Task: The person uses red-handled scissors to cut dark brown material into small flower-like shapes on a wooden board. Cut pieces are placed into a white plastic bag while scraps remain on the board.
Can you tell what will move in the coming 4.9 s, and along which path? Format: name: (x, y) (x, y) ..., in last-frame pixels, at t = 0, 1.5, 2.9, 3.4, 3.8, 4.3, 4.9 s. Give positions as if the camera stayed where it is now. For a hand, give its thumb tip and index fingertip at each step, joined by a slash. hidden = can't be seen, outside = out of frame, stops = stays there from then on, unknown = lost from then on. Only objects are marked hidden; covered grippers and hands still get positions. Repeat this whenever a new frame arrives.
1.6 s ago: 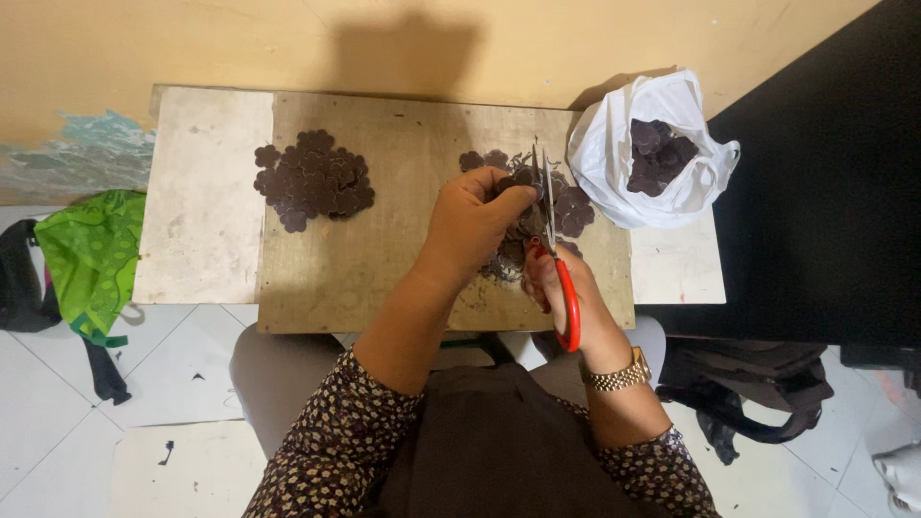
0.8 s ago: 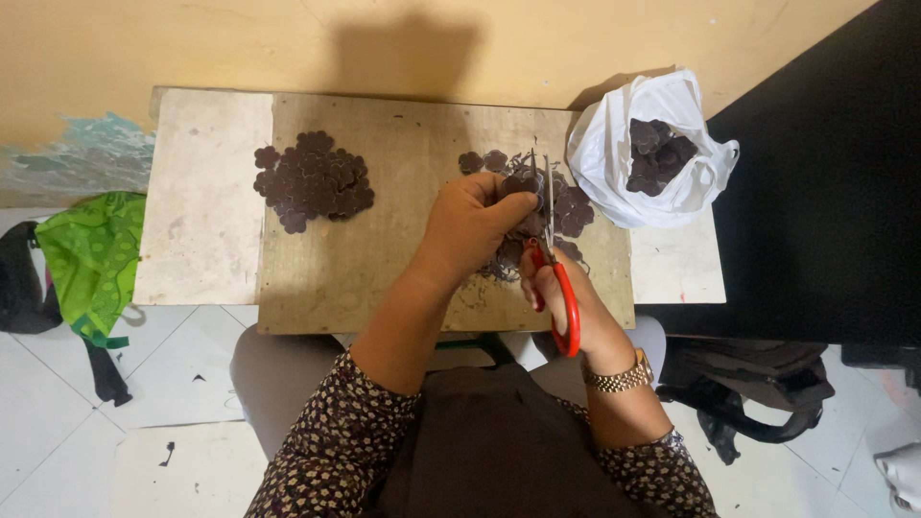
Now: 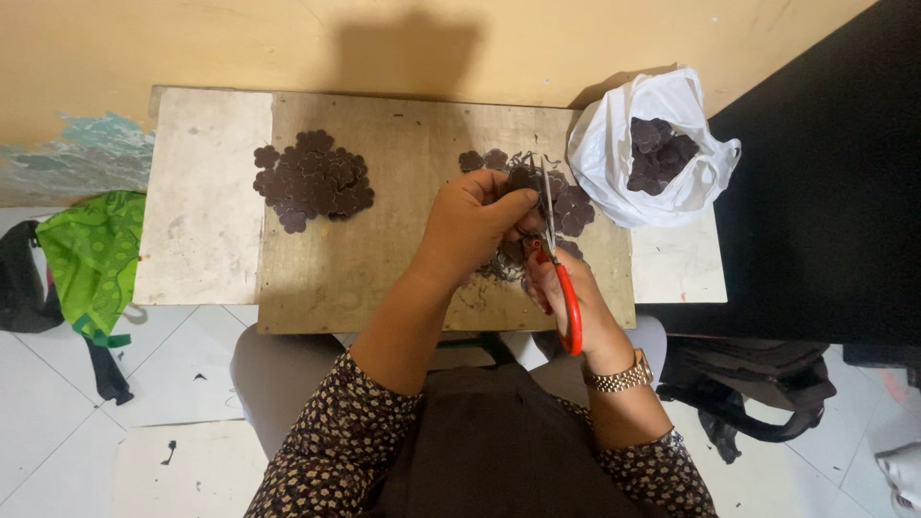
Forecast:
dark brown flower-shaped piece: (525, 191) (532, 186) (531, 190) (535, 192) (544, 197) stops
left hand: (529, 193)/(529, 198) (535, 193)/(529, 179) (536, 200)/(527, 183) (539, 203)/(528, 186) (543, 208)/(533, 202) (550, 213)/(550, 203) (547, 211)/(541, 210)
right hand: (548, 267)/(540, 285) (555, 267)/(545, 285) (547, 271)/(534, 281) (558, 274)/(540, 284) (560, 282)/(526, 278) (572, 279)/(528, 280) (565, 282)/(522, 261)

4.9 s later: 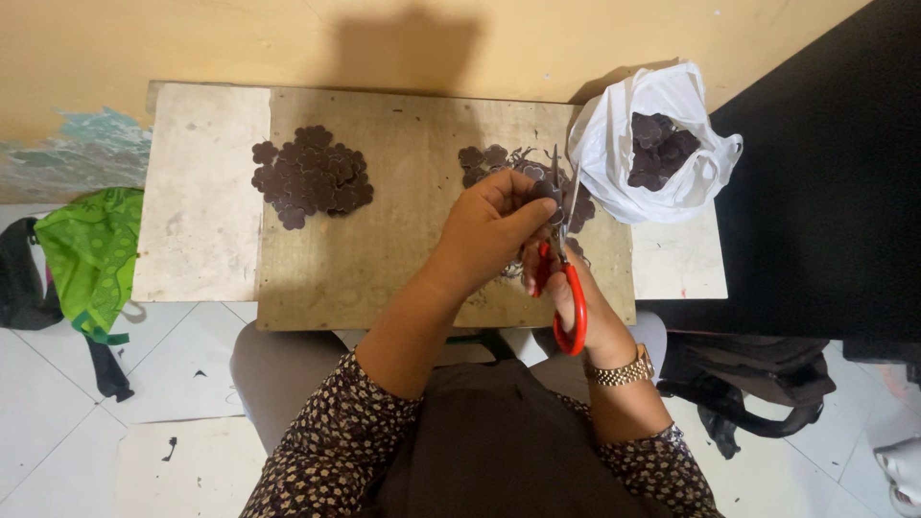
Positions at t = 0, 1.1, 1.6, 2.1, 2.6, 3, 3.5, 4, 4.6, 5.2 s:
dark brown flower-shaped piece: (547, 197) (559, 205) (559, 207) (553, 209) (553, 201) (550, 199) (540, 199) (533, 199) (529, 195) (525, 192)
left hand: (547, 207)/(541, 207) (555, 205)/(550, 206) (555, 210)/(552, 211) (549, 214)/(545, 212) (553, 198)/(550, 195) (549, 199)/(546, 193) (537, 197)/(541, 196) (535, 197)/(536, 191) (535, 192)/(533, 196) (533, 193)/(528, 191)
right hand: (565, 278)/(522, 258) (572, 283)/(526, 248) (571, 284)/(526, 256) (570, 292)/(526, 268) (569, 271)/(532, 261) (565, 264)/(539, 271) (559, 265)/(533, 271) (553, 262)/(541, 280) stops

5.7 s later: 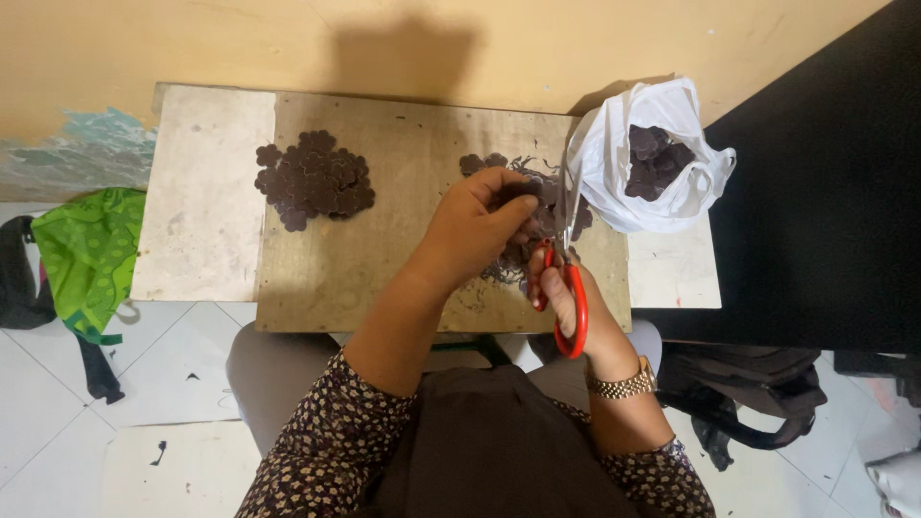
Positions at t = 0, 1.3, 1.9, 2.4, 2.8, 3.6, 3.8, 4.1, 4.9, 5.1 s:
dark brown flower-shaped piece: (530, 200) (526, 208) (526, 208) (528, 207) (533, 208) (541, 211) (541, 210) (541, 210) (551, 218) (554, 219)
left hand: (529, 206)/(533, 197) (531, 220)/(514, 190) (532, 220)/(515, 190) (535, 221)/(514, 195) (535, 220)/(525, 207) (548, 221)/(543, 215) (547, 221)/(544, 216) (548, 218)/(543, 216) (555, 221)/(546, 218) (554, 226)/(542, 226)
right hand: (549, 271)/(532, 282) (558, 288)/(543, 300) (552, 287)/(544, 301) (557, 291)/(542, 298) (557, 297)/(534, 294) (573, 300)/(534, 299) (573, 299)/(538, 294) (567, 297)/(523, 262) (562, 284)/(529, 276) (563, 291)/(523, 263)

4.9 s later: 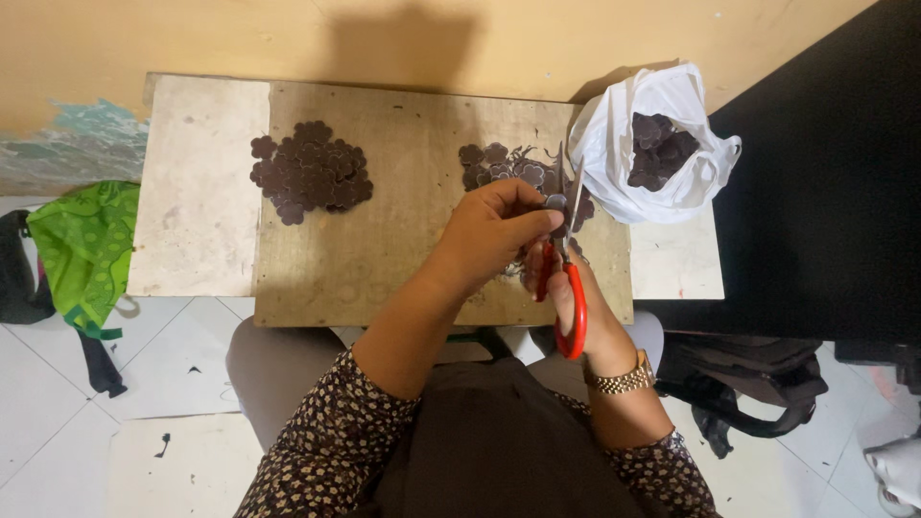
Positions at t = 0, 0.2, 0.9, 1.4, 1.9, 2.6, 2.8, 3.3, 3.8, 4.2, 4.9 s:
dark brown flower-shaped piece: (553, 210) (555, 210) (553, 210) (548, 212) (545, 208) (542, 192) (540, 189) (532, 188) (535, 183) (536, 183) (528, 187)
left hand: (557, 213)/(548, 210) (555, 218)/(543, 218) (555, 216)/(544, 214) (548, 206)/(545, 204) (544, 206)/(543, 203) (543, 191)/(540, 185) (537, 190)/(534, 185) (535, 189)/(540, 178) (541, 187)/(538, 177) (545, 187)/(540, 177) (535, 189)/(531, 170)
right hand: (564, 278)/(530, 269) (564, 285)/(524, 256) (553, 275)/(526, 263) (572, 288)/(525, 255) (562, 279)/(522, 263) (557, 257)/(520, 245) (559, 260)/(526, 248) (548, 270)/(521, 260) (561, 263)/(525, 262) (563, 264)/(529, 270) (559, 261)/(542, 281)

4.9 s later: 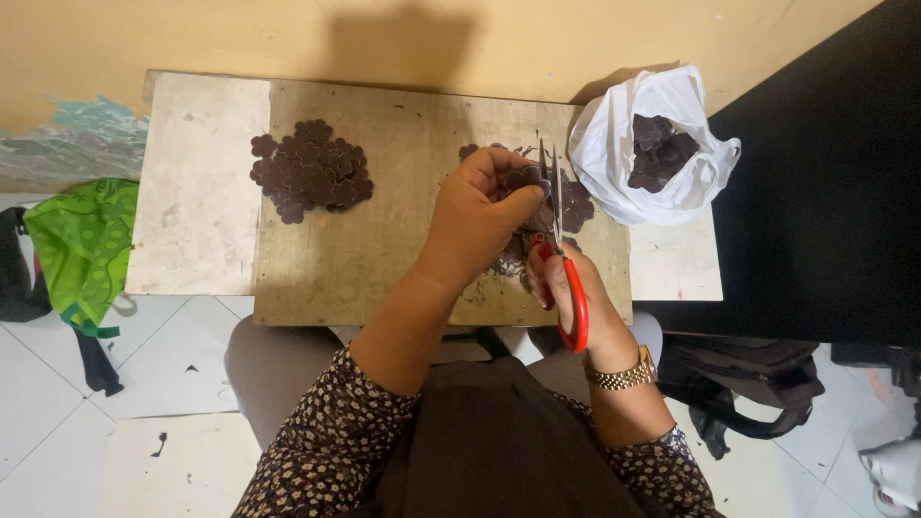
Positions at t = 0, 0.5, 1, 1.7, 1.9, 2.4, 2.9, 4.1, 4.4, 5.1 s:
left hand: (534, 190)/(531, 170) (532, 187)/(525, 161) (531, 194)/(514, 160) (537, 194)/(518, 159) (540, 191)/(520, 157) (538, 194)/(517, 159) (534, 191)/(514, 154) (543, 193)/(524, 158) (541, 194)/(521, 158) (546, 199)/(537, 180)
right hand: (558, 261)/(541, 281) (553, 264)/(539, 285) (554, 275)/(536, 289) (554, 263)/(534, 276) (559, 264)/(538, 280) (557, 266)/(541, 283) (554, 269)/(546, 289) (567, 270)/(547, 285) (565, 270)/(548, 286) (564, 279)/(542, 278)

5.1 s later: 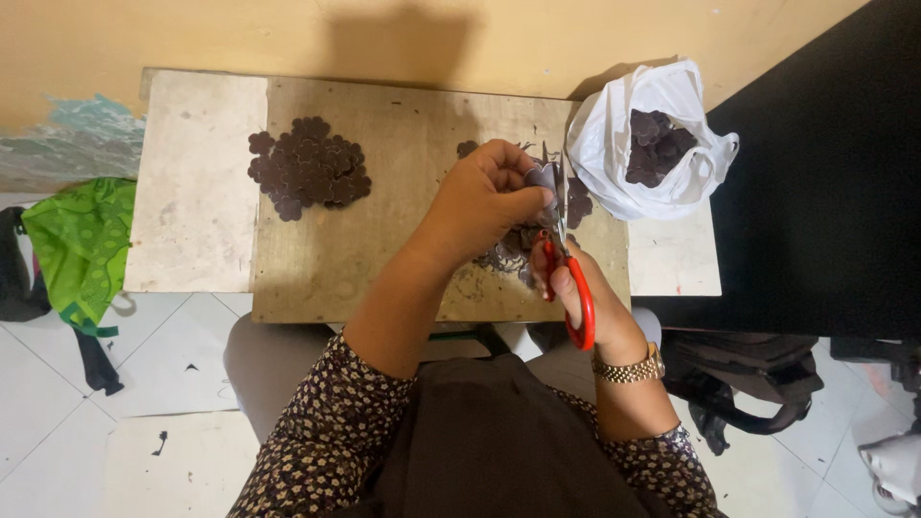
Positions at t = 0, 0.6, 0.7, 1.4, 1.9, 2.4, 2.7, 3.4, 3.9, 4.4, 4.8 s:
dark brown flower-shaped piece: (541, 183) (556, 195) (555, 194) (553, 196) (548, 192) (533, 190) (531, 187) (536, 179) (532, 179) (522, 184) (525, 186)
left hand: (545, 195)/(536, 176) (556, 209)/(551, 205) (557, 199)/(550, 200) (552, 203)/(546, 201) (547, 198)/(545, 192) (536, 192)/(536, 189) (535, 185)/(535, 189) (542, 180)/(536, 193) (538, 179)/(536, 187) (531, 185)/(528, 184) (535, 190)/(532, 192)
right hand: (563, 274)/(541, 274) (578, 278)/(535, 277) (579, 277)/(538, 279) (569, 272)/(526, 250) (566, 262)/(528, 260) (553, 256)/(538, 275) (553, 258)/(541, 278) (560, 260)/(526, 269) (555, 255)/(535, 275) (547, 259)/(537, 277) (553, 269)/(533, 281)

